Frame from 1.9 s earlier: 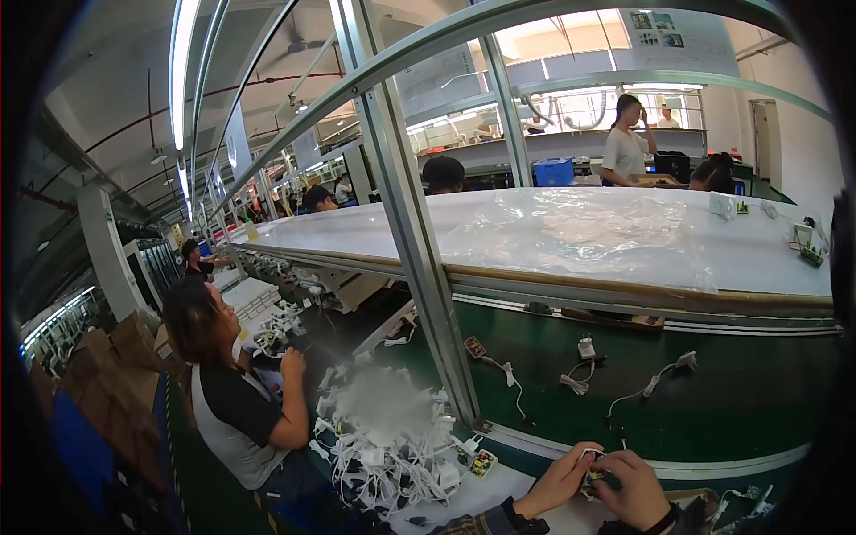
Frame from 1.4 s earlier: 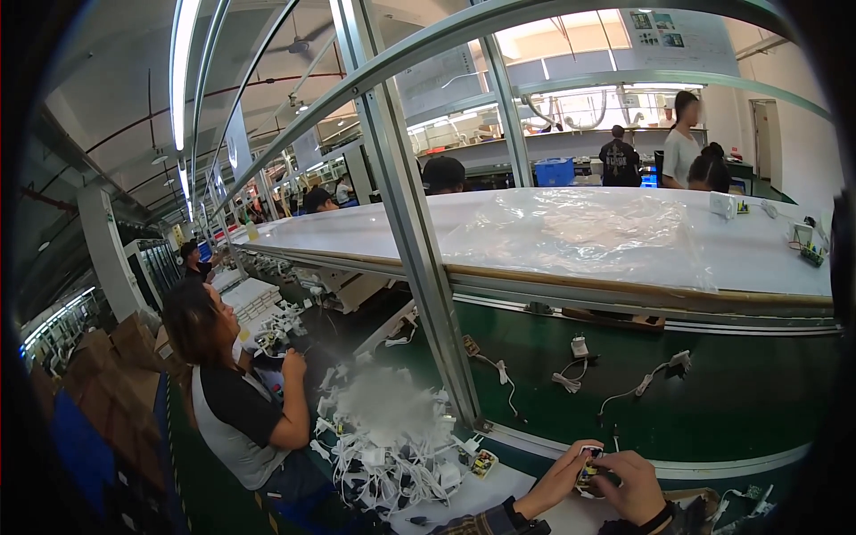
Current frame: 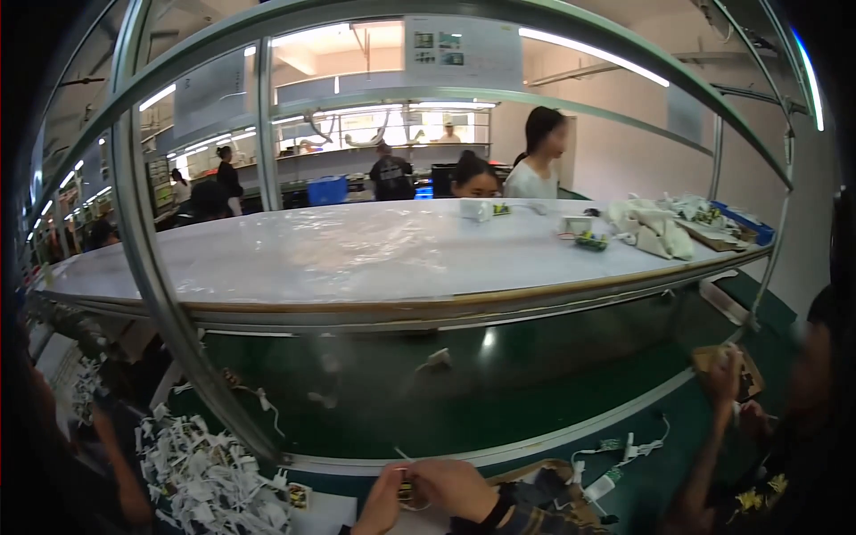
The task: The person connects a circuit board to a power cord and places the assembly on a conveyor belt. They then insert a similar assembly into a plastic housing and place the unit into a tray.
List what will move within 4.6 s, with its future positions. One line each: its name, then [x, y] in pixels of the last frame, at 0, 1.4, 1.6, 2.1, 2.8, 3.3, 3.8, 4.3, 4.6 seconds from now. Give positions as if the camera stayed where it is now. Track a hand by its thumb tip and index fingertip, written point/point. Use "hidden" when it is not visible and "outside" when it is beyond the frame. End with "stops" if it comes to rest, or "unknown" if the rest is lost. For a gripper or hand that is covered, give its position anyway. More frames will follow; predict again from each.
white power adapter with circuit board and cord: [408, 488] [405, 452] [449, 372] [452, 362] stops
white power adapter with circuit board and cord: [602, 486] [602, 486] [602, 486] [606, 486] [445, 491] [420, 490] [434, 479] [434, 473] [428, 470]
left hand: [393, 470]/[415, 473] [391, 470]/[385, 445] [384, 457]/[373, 439] [404, 469]/[404, 459] [416, 480]/[432, 481] [416, 490]/[427, 472] [437, 478]/[443, 480] [433, 475]/[430, 472] [429, 472]/[426, 471]
right hand: [414, 484]/[406, 470] [416, 455]/[421, 423] [468, 396]/[476, 378] [631, 474]/[639, 463] [473, 465]/[482, 458] [478, 506]/[478, 489] [499, 513]/[500, 503] [486, 499]/[493, 491] [444, 489]/[450, 481]

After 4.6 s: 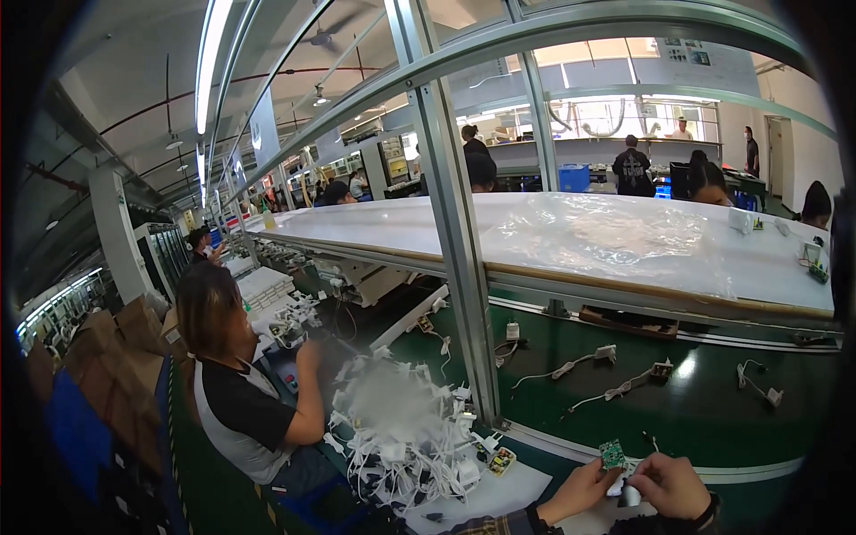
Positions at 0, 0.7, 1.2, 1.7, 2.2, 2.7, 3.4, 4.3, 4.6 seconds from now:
white power adapter with circuit board and cord: [614, 469] [614, 461] [618, 457] [618, 458] [621, 459] [618, 458] [624, 455] [638, 455] [603, 454]
small black insulating sheet: [633, 494] [622, 475] [621, 471] [631, 462] [635, 466] [628, 471] hidden hidden hidden
left hand: [617, 470]/[612, 469] [613, 464]/[619, 461] [613, 459]/[626, 455] [618, 462]/[630, 455] [633, 478]/[634, 451] [624, 465]/[637, 452] [619, 462]/[629, 458] [612, 451]/[619, 445] [597, 439]/[600, 427]
right hand: [632, 487]/[640, 480] [631, 466]/[638, 461] [632, 466]/[638, 459] [643, 451]/[645, 450] [646, 452]/[646, 452] [626, 469]/[628, 461] [628, 470]/[641, 443] [654, 461]/[661, 431] [637, 486]/[638, 476]

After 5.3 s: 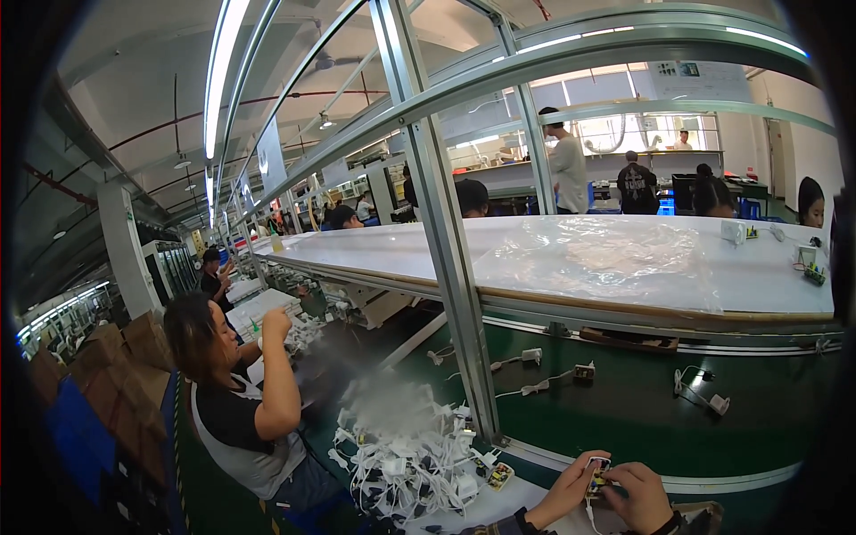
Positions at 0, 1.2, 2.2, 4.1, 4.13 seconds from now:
left hand: [597, 462]/[609, 454] [607, 469]/[620, 469] [600, 468]/[616, 468] [607, 480]/[614, 469] [607, 480]/[614, 469]
right hand: [609, 489]/[608, 475] [630, 475]/[630, 469] [610, 490]/[609, 482] [595, 485]/[603, 467] [596, 485]/[602, 467]

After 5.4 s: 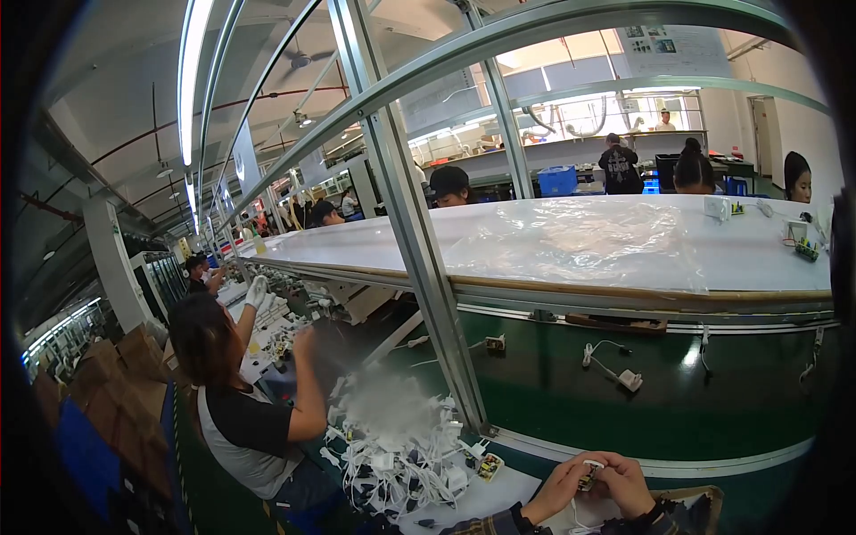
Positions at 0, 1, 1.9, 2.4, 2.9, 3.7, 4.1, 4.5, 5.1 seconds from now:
white power adapter with circuit board and cord: [588, 475] [591, 470] [592, 473] [598, 472] [634, 468] [658, 466] [655, 382] stops
left hand: [586, 464]/[604, 463] [594, 462]/[606, 458] [590, 464]/[604, 461] [591, 466]/[605, 459] [582, 457]/[588, 452] [586, 466]/[590, 468] [584, 467]/[589, 468] [594, 468]/[598, 468] [587, 465]/[589, 469]
right hand: [598, 470]/[587, 460] [584, 478]/[592, 453] [584, 479]/[591, 457] [585, 478]/[595, 454] [621, 469]/[628, 453] [634, 467]/[647, 470] [677, 427]/[692, 409] [666, 444]/[672, 453] unknown

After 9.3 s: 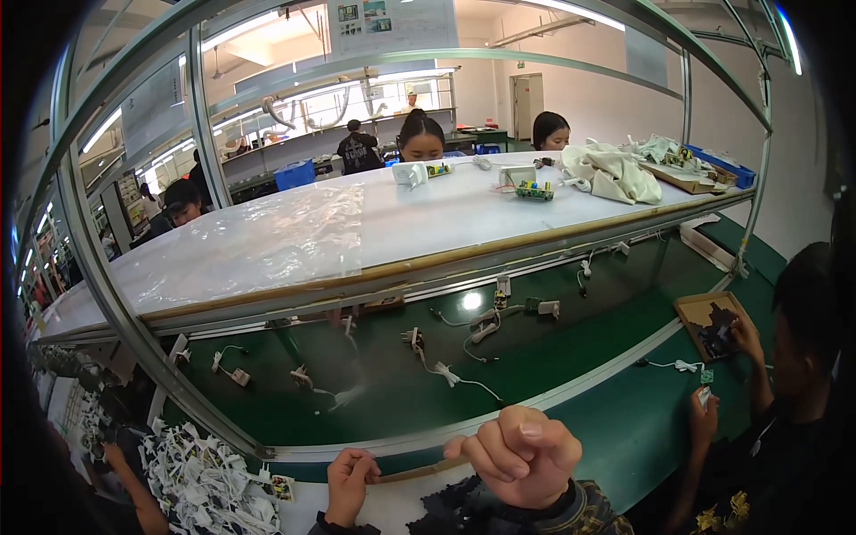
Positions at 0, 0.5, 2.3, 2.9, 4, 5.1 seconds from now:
right hand: [531, 423]/[532, 454] [598, 453]/[586, 486] [594, 407]/[583, 455] [506, 418]/[526, 418] [475, 466]/[524, 439] [475, 468]/[528, 440]

